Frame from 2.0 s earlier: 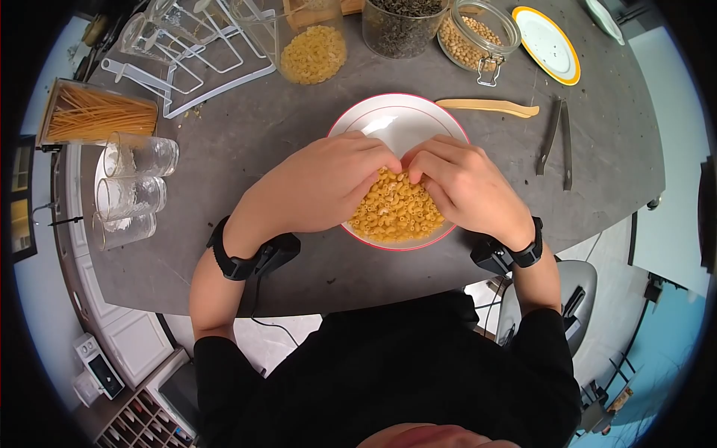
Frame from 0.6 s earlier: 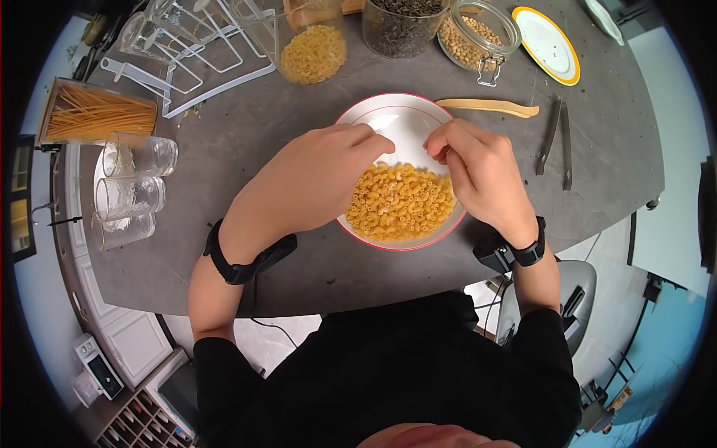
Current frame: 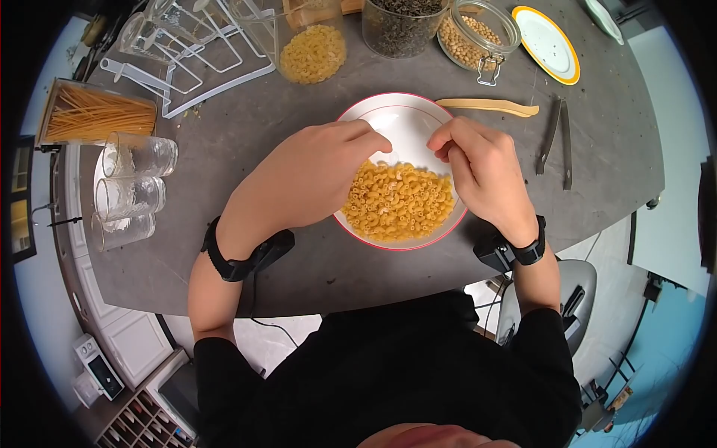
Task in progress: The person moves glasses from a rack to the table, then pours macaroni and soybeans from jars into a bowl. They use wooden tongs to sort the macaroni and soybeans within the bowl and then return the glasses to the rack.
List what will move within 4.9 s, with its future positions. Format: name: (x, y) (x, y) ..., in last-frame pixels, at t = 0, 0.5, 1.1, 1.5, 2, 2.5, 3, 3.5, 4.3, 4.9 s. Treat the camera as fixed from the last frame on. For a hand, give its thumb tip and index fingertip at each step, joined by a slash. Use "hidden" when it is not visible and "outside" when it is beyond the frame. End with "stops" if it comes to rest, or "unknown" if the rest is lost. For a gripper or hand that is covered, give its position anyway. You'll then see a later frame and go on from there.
glass clip-top jar of soybeans: (477, 36) (477, 36) (477, 36) (477, 36) (478, 36) (499, 55) (533, 70) (494, 109) (465, 132) (485, 121)
left hand: (347, 162)/(379, 149) (352, 162)/(380, 151) (341, 98)/(349, 89) (341, 99)/(348, 92) (351, 104)/(361, 94) (355, 105)/(369, 101) (357, 110)/(370, 101) (367, 118)/(381, 110) (325, 72)/(359, 59) (344, 62)/(368, 50)
right hand: (455, 149)/(443, 146) (455, 144)/(443, 140) (488, 85)/(510, 53) (461, 56)/(521, 16) (459, 50)/(525, 16) (483, 71)/(559, 42) (516, 98)/(604, 66) (468, 177)/(576, 75) (457, 183)/(521, 83) (472, 181)/(534, 69)

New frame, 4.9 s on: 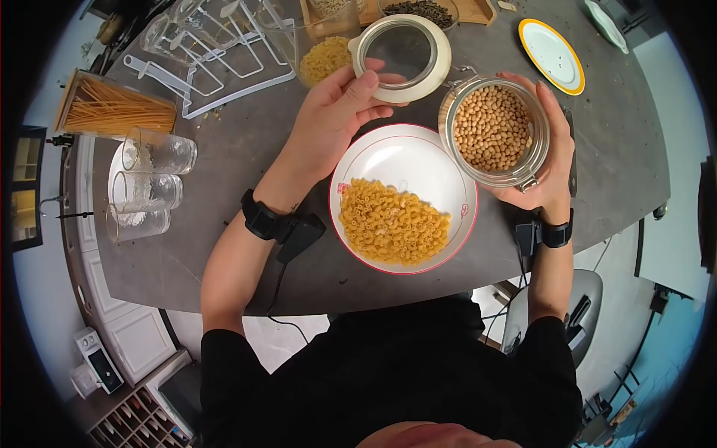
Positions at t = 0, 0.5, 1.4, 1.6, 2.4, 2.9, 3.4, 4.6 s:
glass clip-top jar of soybeans: (493, 129) (497, 127) (486, 122) (481, 122) (467, 122) (466, 122) (465, 121) (459, 125)
left hand: (364, 72)/(385, 62) (370, 73)/(381, 65) (366, 84)/(358, 49) (364, 87)/(351, 52) (352, 94)/(342, 62) (345, 104)/(346, 71) (347, 108)/(346, 74) (346, 111)/(348, 85)
right hand: (481, 185)/(536, 79) (487, 181)/(539, 79) (475, 168)/(514, 80) (473, 164)/(508, 83) (471, 153)/(480, 96) (472, 147)/(469, 113) (475, 148)/(468, 123) (465, 147)/(460, 133)

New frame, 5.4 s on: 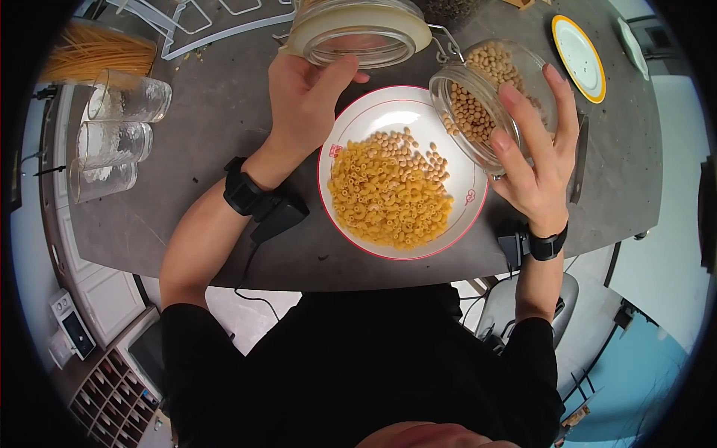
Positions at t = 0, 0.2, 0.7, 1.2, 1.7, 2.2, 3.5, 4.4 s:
glass clip-top jar of soybeans: (493, 105) (492, 104) (491, 103) (489, 103) (489, 103) (496, 96) (543, 58) (526, 34)
left hand: (347, 56)/(361, 33) (345, 56)/(359, 33) (348, 58)/(357, 33) (345, 54)/(354, 28) (344, 55)/(353, 28) (379, 58)/(390, 34) (573, 20)/outside outside
right hand: (482, 142)/(474, 126) (481, 143)/(472, 128) (477, 145)/(467, 130) (469, 149)/(461, 138) (470, 151)/(461, 137) (488, 127)/(540, 80) (541, 75)/(593, 61) (527, 81)/(571, 52)

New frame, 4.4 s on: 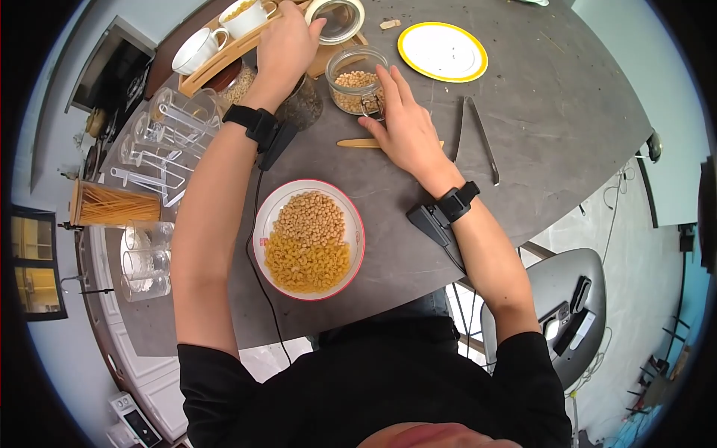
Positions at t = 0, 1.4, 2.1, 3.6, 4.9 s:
left hand: (321, 21)/(295, 15) (263, 200)/(280, 183) (235, 189)/(266, 167) (233, 186)/(260, 164) (237, 185)/(241, 203)
right hand: (365, 123)/(380, 70) (307, 219)/(294, 199) (312, 226)/(299, 206) (275, 217)/(272, 209) (291, 207)/(282, 203)

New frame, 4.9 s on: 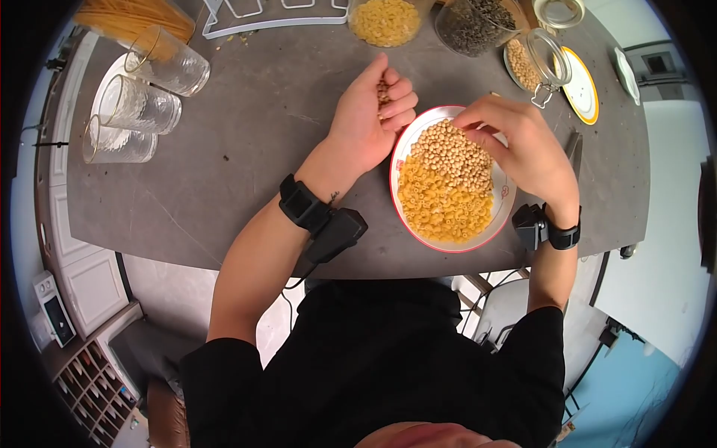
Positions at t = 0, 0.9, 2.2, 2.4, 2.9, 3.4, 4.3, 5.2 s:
textured gold-rimmed drinking glass: (168, 60) (168, 60) (168, 60) (168, 60) (168, 60) (269, 60) (437, 87) (436, 90)
left hand: (385, 56)/(385, 82) (549, 24)/(545, 43) (384, 93)/(394, 88) (356, 97)/(366, 87) (167, 49)/(122, 30) (302, 61)/(240, 8) (418, 109)/(430, 53) (417, 98)/(432, 50)
right hand: (471, 132)/(463, 121) (513, 122)/(515, 113) (501, 132)/(503, 119) (502, 127)/(500, 117) (506, 126)/(498, 118) (506, 128)/(500, 122) (490, 141)/(485, 134) (467, 165)/(460, 149)

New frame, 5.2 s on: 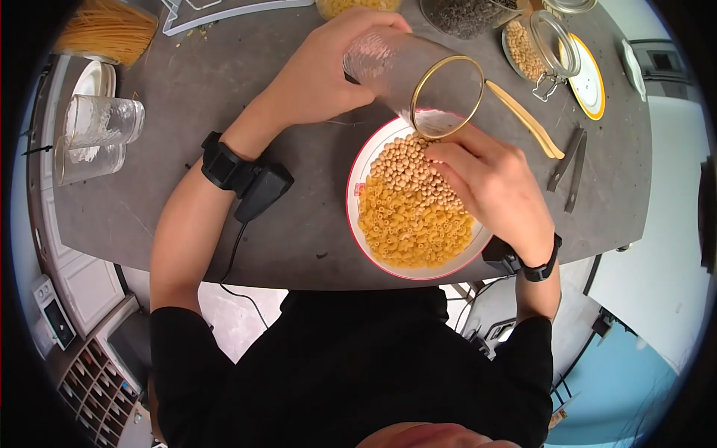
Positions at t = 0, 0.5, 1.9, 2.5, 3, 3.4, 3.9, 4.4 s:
left hand: (389, 89)/(407, 31) (385, 85)/(406, 31) (386, 90)/(405, 30) (382, 89)/(405, 30) (371, 83)/(403, 28) stops
right hand: (449, 169)/(439, 151) (462, 193)/(456, 176) (458, 200)/(453, 162) (452, 176)/(449, 163) (467, 177)/(464, 163) (455, 96)/(445, 81) (457, 114)/(449, 99) (425, 178)/(403, 153)

